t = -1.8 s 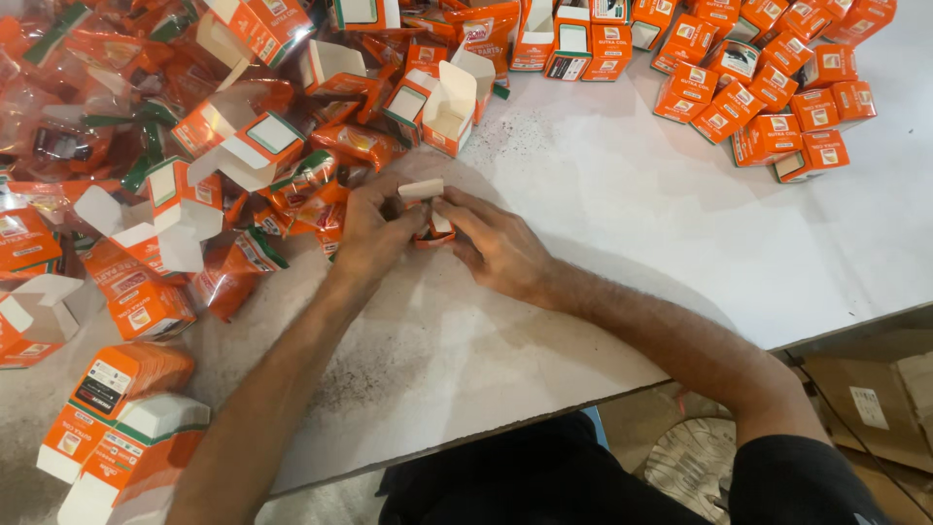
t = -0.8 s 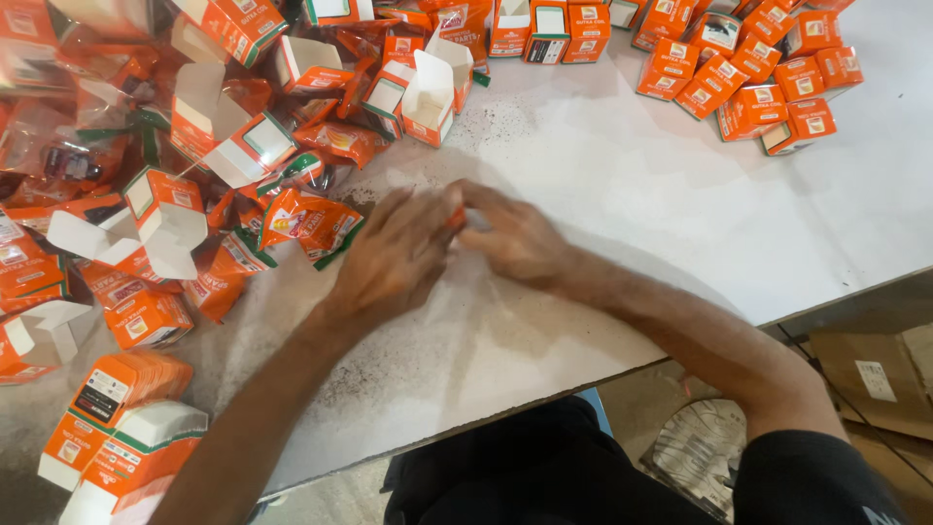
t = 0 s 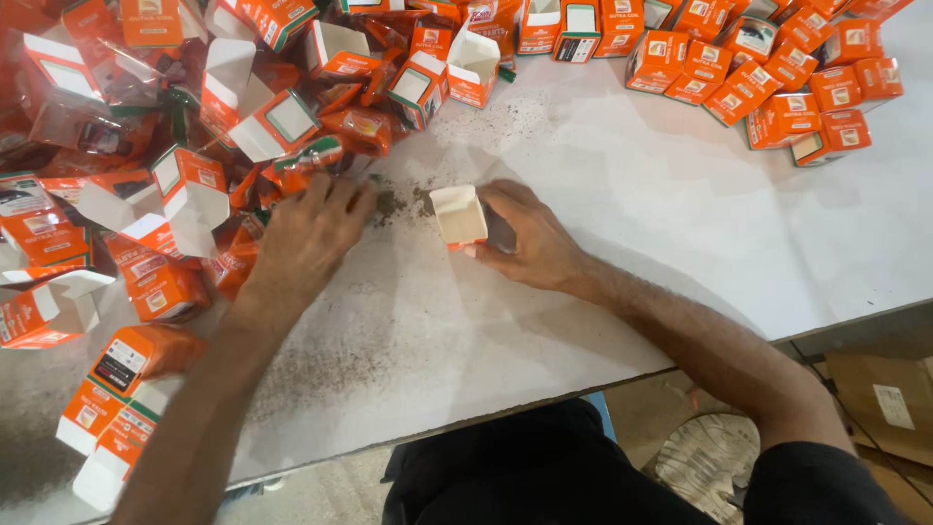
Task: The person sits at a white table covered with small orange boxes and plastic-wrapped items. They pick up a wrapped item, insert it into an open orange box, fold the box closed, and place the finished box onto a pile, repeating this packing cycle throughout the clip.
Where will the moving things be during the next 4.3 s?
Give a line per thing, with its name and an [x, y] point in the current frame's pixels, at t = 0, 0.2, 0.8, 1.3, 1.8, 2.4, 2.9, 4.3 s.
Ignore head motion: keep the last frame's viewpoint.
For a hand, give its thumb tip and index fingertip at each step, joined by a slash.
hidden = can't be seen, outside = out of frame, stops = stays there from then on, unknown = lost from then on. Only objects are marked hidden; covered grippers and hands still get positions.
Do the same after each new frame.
small orange box: [462, 220] [464, 223] [455, 204] [458, 212] [458, 212] [469, 211] [659, 62] [659, 62]
small orange box: [472, 67] [472, 67] [472, 67] [472, 67] [472, 67] [472, 67] [473, 50] [500, 216]
orange plastic-wrapped item: [389, 220] [404, 227] [456, 208] [457, 214] [458, 217] hidden hidden hidden
orange plastic-wrapped item: [362, 130] [362, 130] [362, 130] [362, 130] [362, 130] [362, 130] [362, 130] [488, 213]
left hand: [346, 220]/[369, 180] [401, 241]/[404, 207] [464, 226]/[461, 211] [460, 211]/[461, 189] [451, 209]/[452, 202] [466, 239]/[460, 224] [468, 98]/[484, 53] [476, 237]/[481, 206]
right hand: [468, 250]/[467, 187] [472, 255]/[474, 202] [470, 255]/[463, 197] [474, 253]/[484, 191] [478, 240]/[472, 210] [485, 241]/[475, 207] [548, 162]/[582, 85] [488, 242]/[487, 186]

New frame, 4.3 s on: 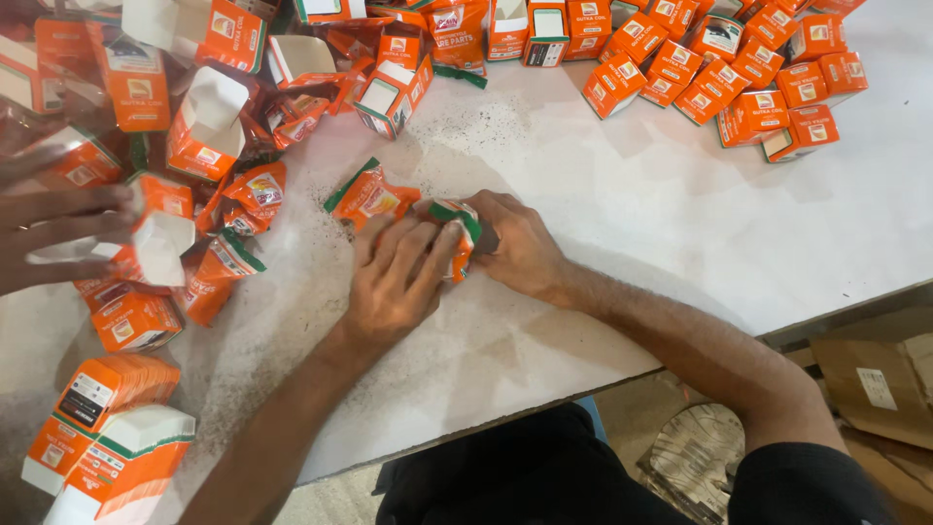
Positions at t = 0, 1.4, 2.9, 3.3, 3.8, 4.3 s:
small orange box: [466, 238] [441, 225] [452, 242] [570, 97] [578, 85] [578, 85]
small orange box: [391, 96] [391, 96] [391, 96] [387, 98] [467, 169] [438, 229]
orange plastic-wrapped item: [367, 197] [367, 197] [367, 197] [367, 197] [367, 197] [396, 251]
left hand: [444, 258]/[446, 229] [417, 222]/[427, 219] [435, 260]/[438, 252] [397, 158]/[384, 119] [453, 260]/[459, 212] [384, 269]/[390, 246]
right hand: [458, 261]/[455, 204] [462, 253]/[444, 214] [453, 262]/[452, 225] [496, 182]/[525, 125] [479, 198]/[481, 147] [454, 257]/[445, 205]

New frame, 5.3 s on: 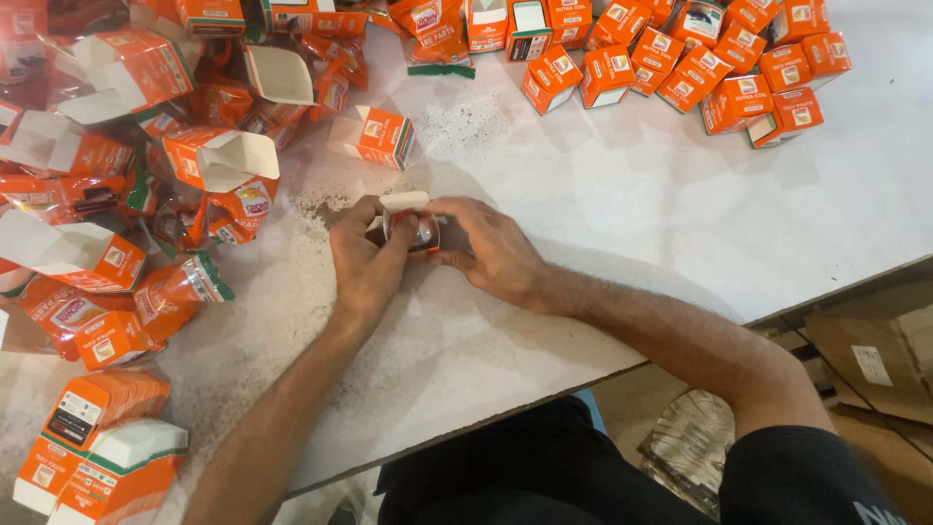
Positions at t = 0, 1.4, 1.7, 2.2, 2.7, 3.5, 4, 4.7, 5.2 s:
small orange box: [411, 226] [422, 224] [533, 92] stops
small orange box: [375, 137] [375, 137] [386, 158] [410, 229] [420, 230] [415, 233] [415, 228] [407, 223] [411, 221]
small orange box: [220, 157] [220, 157] [220, 157] [190, 148] [219, 181] stops
orange plastic-wrapped item: [242, 206] [242, 206] [242, 206] hidden hidden [355, 282] [421, 235] [405, 233] [419, 231]
left hand: [412, 218]/[406, 210] [426, 257]/[418, 236] [398, 190]/[400, 154] [259, 206]/[230, 169] [271, 235]/[224, 194] [393, 283]/[347, 269] [416, 239]/[416, 214] [389, 239]/[402, 206] [415, 228]/[402, 217]
right hand: [435, 257]/[430, 205] [460, 237]/[443, 222] [465, 201]/[491, 119] [426, 258]/[422, 194] [436, 259]/[426, 198] [430, 265]/[427, 207] [432, 264]/[426, 207] [438, 253]/[417, 215] [445, 252]/[420, 218]

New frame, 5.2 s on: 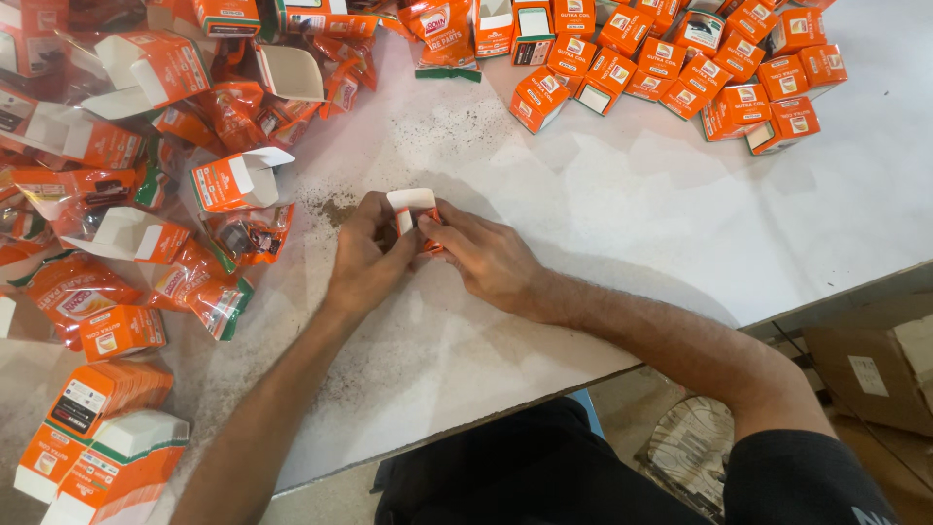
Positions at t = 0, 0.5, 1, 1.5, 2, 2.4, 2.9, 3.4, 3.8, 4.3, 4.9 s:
small orange box: [417, 223] [416, 227] [418, 230] [418, 228] [499, 128] [508, 118] stops
small orange box: [238, 181] [238, 181] [238, 181] [238, 181] [237, 187] [416, 233] [416, 238] [420, 234] [408, 233] [407, 235] [413, 242]
orange plastic-wrapped item: [251, 235] [251, 235] [251, 235] [251, 235] [251, 235] [251, 235] [328, 237] [414, 240] [408, 236] [398, 239] hidden
left hand: [420, 231]/[407, 220] [411, 228]/[408, 210] [406, 255]/[414, 221] [422, 255]/[412, 241] [289, 205]/[254, 159] [429, 263]/[398, 199] [341, 256]/[335, 221] [422, 266]/[413, 234] [414, 236]/[398, 221] [385, 243]/[392, 234] [417, 266]/[412, 240]
right hand: [448, 255]/[425, 221] [449, 258]/[433, 222] [439, 251]/[441, 205] [437, 253]/[433, 204] [477, 190]/[471, 139] [425, 261]/[420, 191] [434, 270]/[431, 211] [428, 273]/[424, 219] [431, 272]/[427, 210] [434, 273]/[419, 233] [441, 262]/[447, 224]

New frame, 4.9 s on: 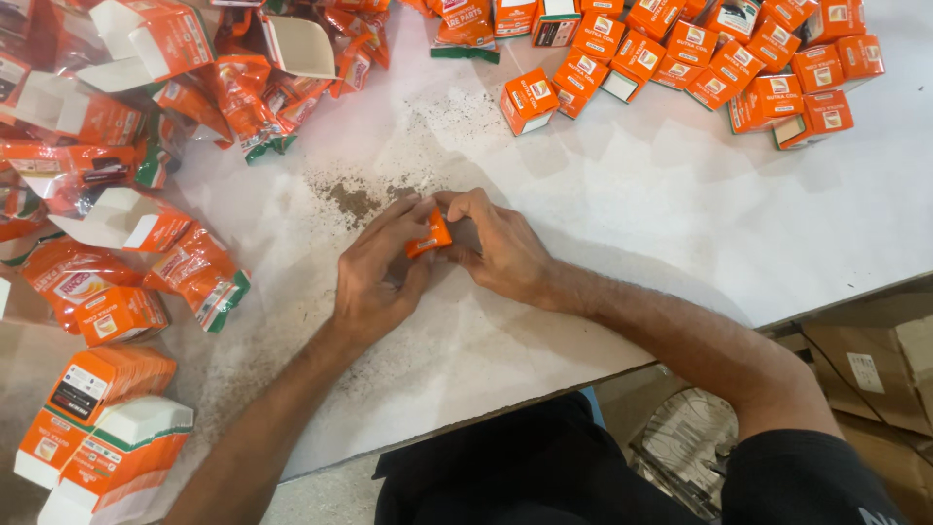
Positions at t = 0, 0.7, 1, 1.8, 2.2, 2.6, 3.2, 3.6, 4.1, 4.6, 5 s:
small orange box: [427, 230] [429, 233] [427, 233] [502, 114] [590, 80] [596, 74] stops
small orange box: [515, 15] [515, 15] [515, 15] [515, 15] outside [513, 139] [503, 140] [533, 121] [533, 139] [527, 153] [485, 179]
orange plastic-wrapped item: [464, 26] [464, 26] [464, 26] [464, 26] [464, 26] [464, 26] [426, 79] [462, 58] [525, 154] [518, 159] [482, 184]
left hand: [427, 254]/[423, 227] [433, 266]/[430, 236] [423, 254]/[425, 241] [395, 247]/[383, 214] [513, 27]/outside [466, 99]/[490, 56] [455, 123]/[449, 71] [485, 79]/[461, 49] [529, 180]/[526, 134] [517, 155]/[501, 131] [478, 176]/[466, 173]
right hand: [451, 251]/[459, 212] [453, 248]/[447, 204] [445, 257]/[436, 203] [494, 130]/[516, 76] [570, 103]/[613, 26] [506, 158]/[522, 97] [491, 173]/[509, 126] [517, 150]/[539, 118] [527, 180]/[526, 140] [518, 195]/[527, 140] [504, 213]/[501, 164]

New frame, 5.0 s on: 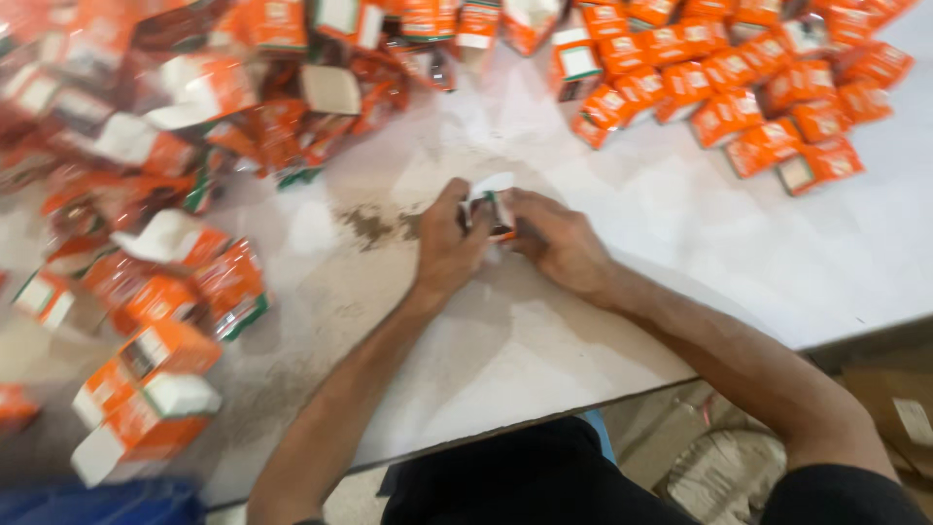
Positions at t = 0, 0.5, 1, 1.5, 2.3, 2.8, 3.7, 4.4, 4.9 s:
small orange box: [491, 211] [493, 220] [500, 218] [584, 143] [645, 130] stops
small orange box: [574, 63] [574, 63] [574, 63] [574, 63] [521, 175] [496, 204] [476, 212] [484, 215] [487, 215]
orange plastic-wrapped item: [423, 64] [423, 64] [423, 64] [423, 64] [412, 32] [447, 173] [479, 218] hidden hidden
left hand: [487, 209]/[476, 206] [484, 212]/[491, 194] [500, 247]/[491, 233] [507, 133]/[508, 98] [441, 61]/[437, 2] [450, 186]/[437, 171] [481, 200]/[474, 199] [475, 220]/[478, 187] [486, 243]/[477, 226]
right hand: [511, 244]/[508, 198] [501, 247]/[502, 204] [501, 247]/[512, 197] [564, 170]/[583, 117] [511, 204]/[534, 136] [500, 247]/[506, 198] [495, 247]/[499, 187] [492, 244]/[501, 194] [495, 244]/[506, 185]

